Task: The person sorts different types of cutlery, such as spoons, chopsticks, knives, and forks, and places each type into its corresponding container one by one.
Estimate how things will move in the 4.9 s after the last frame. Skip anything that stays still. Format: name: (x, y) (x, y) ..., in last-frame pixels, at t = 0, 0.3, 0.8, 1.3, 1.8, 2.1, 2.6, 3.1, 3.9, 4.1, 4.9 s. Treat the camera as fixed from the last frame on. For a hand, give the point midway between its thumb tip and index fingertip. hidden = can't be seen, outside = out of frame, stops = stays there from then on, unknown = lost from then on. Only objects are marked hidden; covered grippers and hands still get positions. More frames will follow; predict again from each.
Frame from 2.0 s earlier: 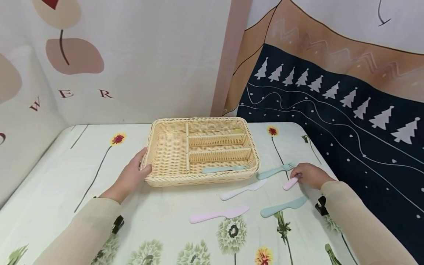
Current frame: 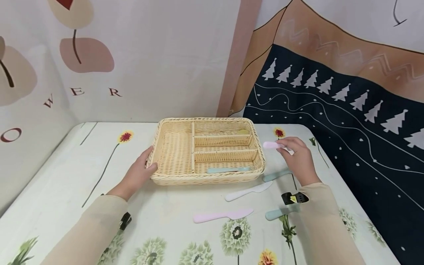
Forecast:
pink plastic spoon: (278, 146) (270, 141) (252, 129) (235, 121) (223, 118) (220, 118) (218, 120) (220, 125) (219, 132) (218, 135) (219, 131)
right hand: (273, 147) (264, 141) (248, 129) (232, 123) (219, 120) (216, 120) (214, 122) (216, 125) (215, 133) (216, 134) (220, 124)

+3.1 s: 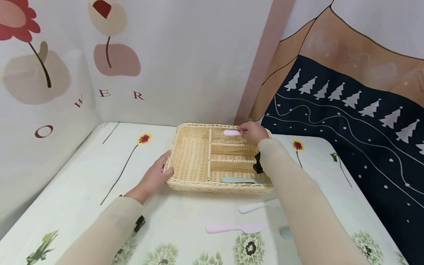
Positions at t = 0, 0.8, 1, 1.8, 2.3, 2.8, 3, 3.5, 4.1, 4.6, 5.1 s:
pink plastic spoon: (239, 133) (237, 140) (236, 143) (239, 140) stops
right hand: (233, 133) (232, 140) (233, 141) (238, 131) (236, 131) (248, 136) (251, 141) (261, 154) (270, 173) (281, 185) (289, 197)

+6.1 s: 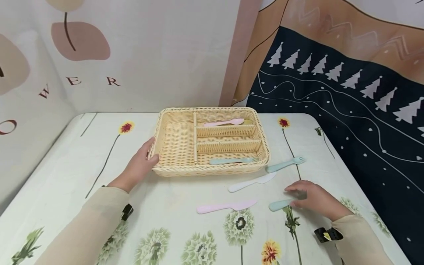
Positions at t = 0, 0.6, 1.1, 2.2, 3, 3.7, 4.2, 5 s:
teal plastic knife: (290, 202) (291, 202) (291, 203) (290, 201) (288, 179) (262, 153) (240, 137) (209, 131)
right hand: (281, 199) (285, 205) (285, 205) (285, 201) (284, 177) (258, 151) (236, 135) (204, 129)

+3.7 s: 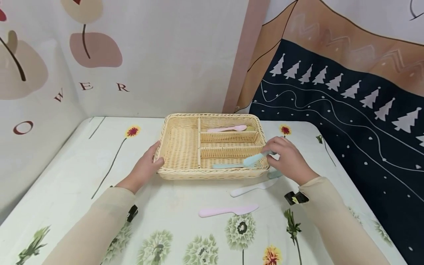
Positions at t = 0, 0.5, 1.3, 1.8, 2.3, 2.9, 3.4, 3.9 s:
teal plastic knife: (263, 155) (241, 139) (214, 133) (198, 133) (188, 134) (177, 141) (176, 146) (175, 149)
right hand: (260, 156) (239, 140) (208, 133) (193, 133) (182, 135) (172, 140) (172, 147) (171, 148)

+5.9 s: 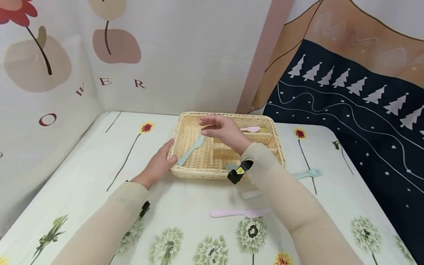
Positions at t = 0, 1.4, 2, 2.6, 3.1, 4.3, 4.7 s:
right hand: (194, 127) (218, 187) (226, 205) (226, 211) stops

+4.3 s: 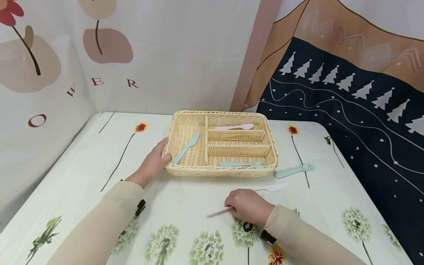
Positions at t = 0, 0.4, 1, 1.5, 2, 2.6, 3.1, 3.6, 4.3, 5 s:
pink plastic knife: (232, 207) (230, 207) (227, 194) (224, 193) (221, 193) (212, 171) (203, 154) (200, 138) (194, 130) (187, 135)
right hand: (224, 211) (222, 208) (217, 198) (215, 196) (212, 195) (204, 172) (197, 154) (193, 140) (186, 133) (180, 137)

